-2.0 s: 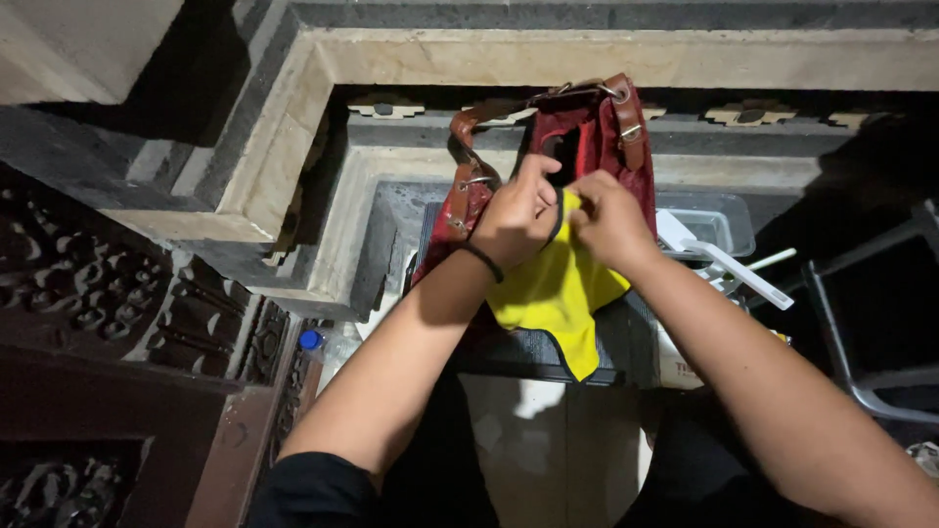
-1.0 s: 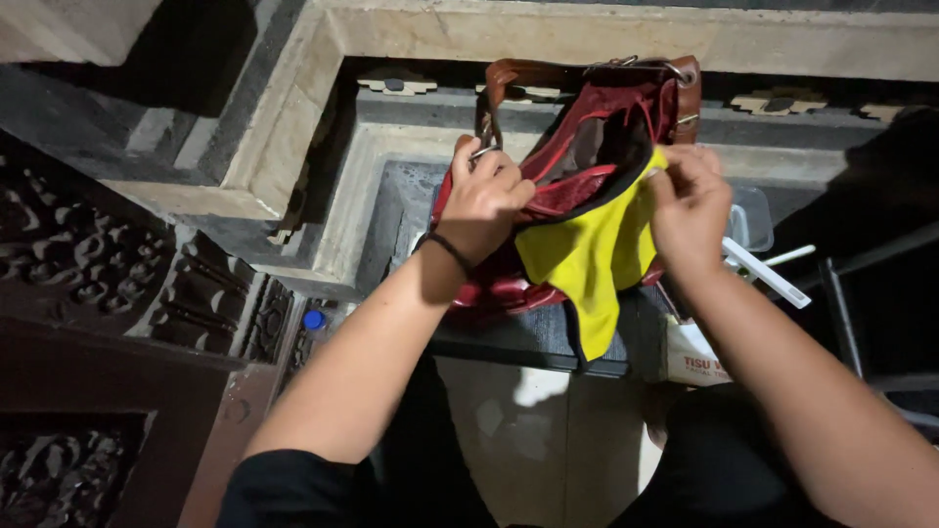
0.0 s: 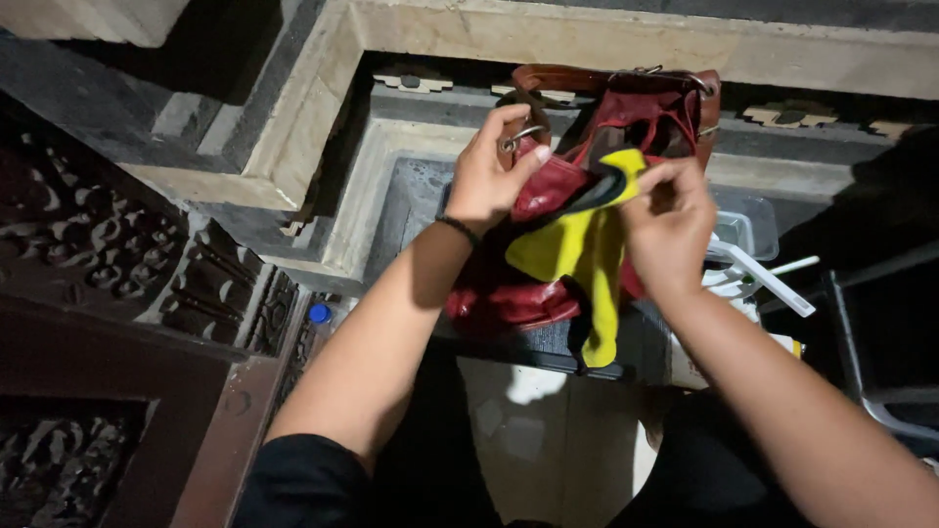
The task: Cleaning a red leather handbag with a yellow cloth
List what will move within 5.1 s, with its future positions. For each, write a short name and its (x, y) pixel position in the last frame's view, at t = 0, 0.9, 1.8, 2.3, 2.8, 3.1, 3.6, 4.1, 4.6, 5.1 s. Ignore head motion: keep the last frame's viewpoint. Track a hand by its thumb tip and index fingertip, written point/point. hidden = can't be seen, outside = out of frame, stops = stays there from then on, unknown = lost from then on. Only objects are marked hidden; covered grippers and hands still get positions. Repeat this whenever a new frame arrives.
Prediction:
red leather handbag: (569, 191) (628, 154) (650, 194) (653, 196) (637, 163) (612, 189) (613, 210) (606, 207) (611, 210) (615, 210)
yellow cleaning cloth: (584, 246) (549, 277) (552, 282) (554, 281) (555, 278) (551, 314) (556, 322) (553, 322) (559, 330) (539, 325)
left hand: (549, 152)/(528, 107) (541, 129)/(542, 117) (556, 137)/(558, 125) (576, 155)/(577, 135) (568, 174)/(547, 165) (561, 157)/(544, 154) (556, 163)/(546, 154) (546, 141)/(543, 143) (545, 146)/(547, 146) (556, 157)/(557, 164)
right hand: (629, 185)/(643, 184) (578, 188)/(590, 166) (573, 183)/(599, 175) (572, 189)/(598, 166) (581, 192)/(591, 168) (571, 249)/(570, 211) (540, 263)/(541, 226) (533, 260)/(528, 213) (524, 257)/(532, 194) (507, 262)/(527, 227)

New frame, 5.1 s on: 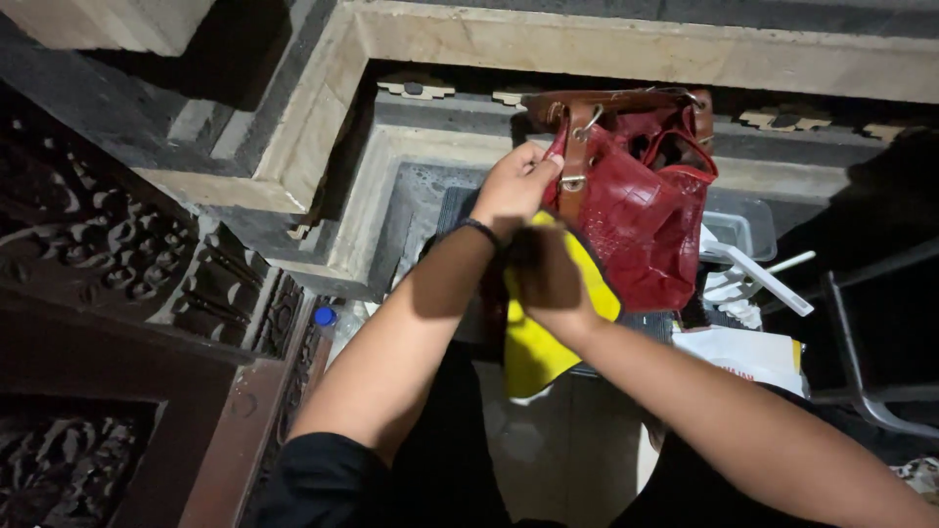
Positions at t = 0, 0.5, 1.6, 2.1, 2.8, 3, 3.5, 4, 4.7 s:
red leather handbag: (616, 213) (573, 207) (591, 223) (593, 221) (576, 219) (587, 214) (658, 171) (635, 201) (641, 193)
yellow cleaning cloth: (543, 326) (580, 273) (708, 278) (718, 286) (715, 281) (720, 262) (591, 233) (571, 238) (631, 244)
left hand: (557, 162)/(558, 168) (536, 184)/(482, 120) (541, 174)/(536, 171) (526, 156)/(527, 152) (506, 158)/(497, 150) (507, 147)/(494, 146) (542, 154)/(526, 152) (556, 153)/(537, 150) (558, 154)/(541, 160)
right hand: (510, 264)/(530, 230) (657, 214)/(658, 198) (724, 180)/(738, 143) (733, 191)/(748, 136) (727, 172)/(718, 164) (737, 155)/(728, 139) (577, 203)/(592, 172) (554, 205)/(563, 183) (564, 226)/(558, 203)

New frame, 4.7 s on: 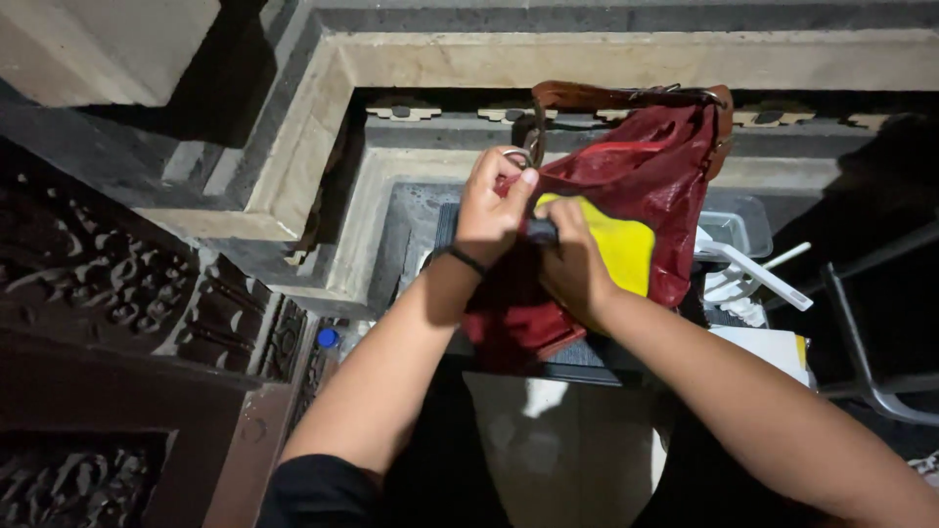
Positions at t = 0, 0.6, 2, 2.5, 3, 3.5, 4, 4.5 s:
red leather handbag: (616, 202) (596, 212) (554, 218) (588, 223) (589, 219) (595, 218) (594, 218) (588, 211)
yellow cleaning cloth: (613, 252) (612, 271) (582, 284) (538, 312) (540, 304) (541, 303) (546, 302) (551, 304)
left hand: (532, 171)/(517, 178) (528, 175)/(513, 182) (488, 198)/(493, 167) (556, 205)/(513, 146) (526, 207)/(508, 161) (531, 199)/(510, 176) (513, 210)/(517, 165) (507, 211)/(507, 178)
right hand: (547, 239)/(539, 217) (546, 289)/(541, 248) (598, 228)/(583, 222) (510, 260)/(528, 244) (533, 255)/(533, 240) (524, 244)/(524, 243) (526, 248)/(525, 245) (566, 275)/(557, 262)

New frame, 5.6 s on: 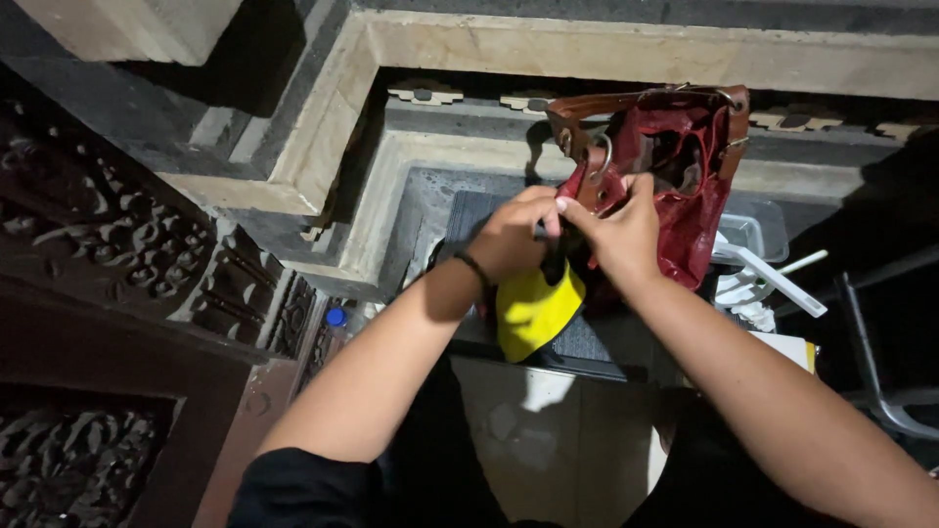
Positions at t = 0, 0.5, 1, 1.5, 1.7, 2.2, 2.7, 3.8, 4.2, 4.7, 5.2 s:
yellow cleaning cloth: (536, 305) (533, 290) (542, 290) (540, 272) (541, 275) (527, 269) (535, 274) (525, 277) (527, 281) (534, 278) (517, 288)
left hand: (551, 245)/(554, 235) (518, 241)/(516, 223) (546, 209)/(541, 199) (514, 199)/(519, 177) (552, 225)/(542, 192) (535, 190)/(518, 156) (555, 198)/(516, 181) (540, 209)/(524, 194) (557, 204)/(523, 195) (563, 199)/(526, 191) (534, 178)/(533, 194)
right hand: (562, 202)/(617, 189) (569, 206)/(592, 180) (576, 197)/(598, 175) (588, 191)/(608, 176) (585, 194)/(607, 176) (582, 194)/(604, 176) (580, 201)/(598, 184) (584, 198)/(601, 179) (579, 200)/(596, 180) (582, 203)/(596, 187) (587, 201)/(601, 186)

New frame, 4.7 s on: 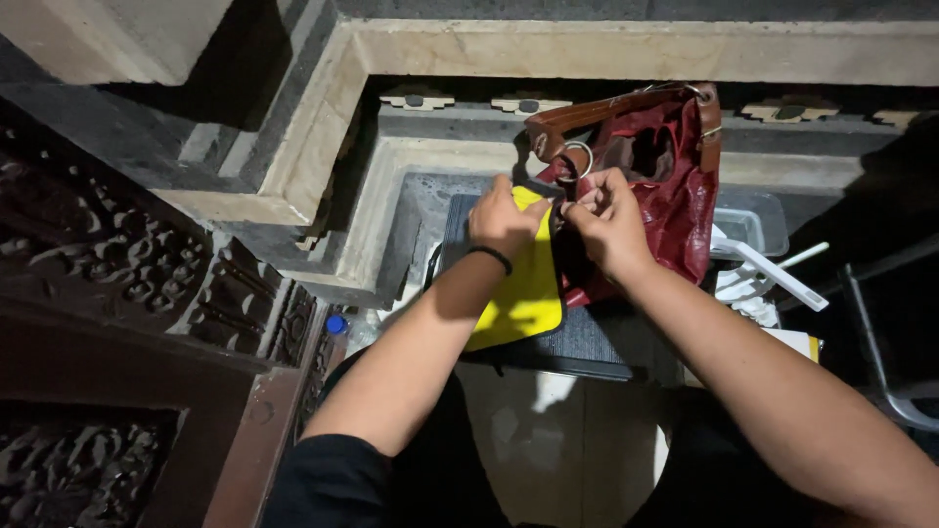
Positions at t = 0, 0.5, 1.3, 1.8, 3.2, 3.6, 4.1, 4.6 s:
yellow cleaning cloth: (524, 282) (506, 292) (512, 292) (514, 307) (511, 309) (513, 299) (511, 301) (507, 310)
left hand: (549, 202)/(513, 195) (518, 183)/(519, 198) (520, 222)/(509, 212) (526, 248)/(511, 240) (536, 269)/(501, 240) (507, 233)/(500, 245) (508, 242)/(501, 246) (496, 251)/(496, 241)
right hand: (568, 206)/(582, 188) (573, 203)/(587, 187) (579, 193)/(592, 179) (583, 194)/(594, 180) (589, 190)/(601, 175) (587, 192)/(598, 179) stops

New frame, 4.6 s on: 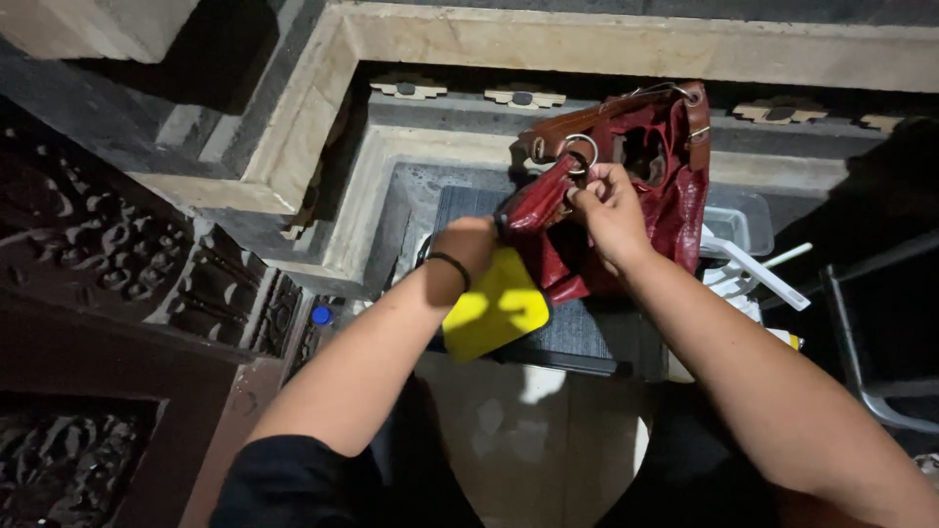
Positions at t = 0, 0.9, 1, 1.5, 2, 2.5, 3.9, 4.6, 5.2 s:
yellow cleaning cloth: (496, 304) (491, 325) (497, 318) (493, 326) (497, 338) (495, 333) (515, 297) (516, 295) (515, 287)
left hand: (485, 244)/(486, 233) (493, 277)/(481, 279) (485, 278)/(472, 282) (489, 292)/(472, 278) (498, 312)/(463, 299) (500, 297)/(471, 278) (541, 255)/(489, 206) (504, 239)/(503, 221) (528, 217)/(519, 197)

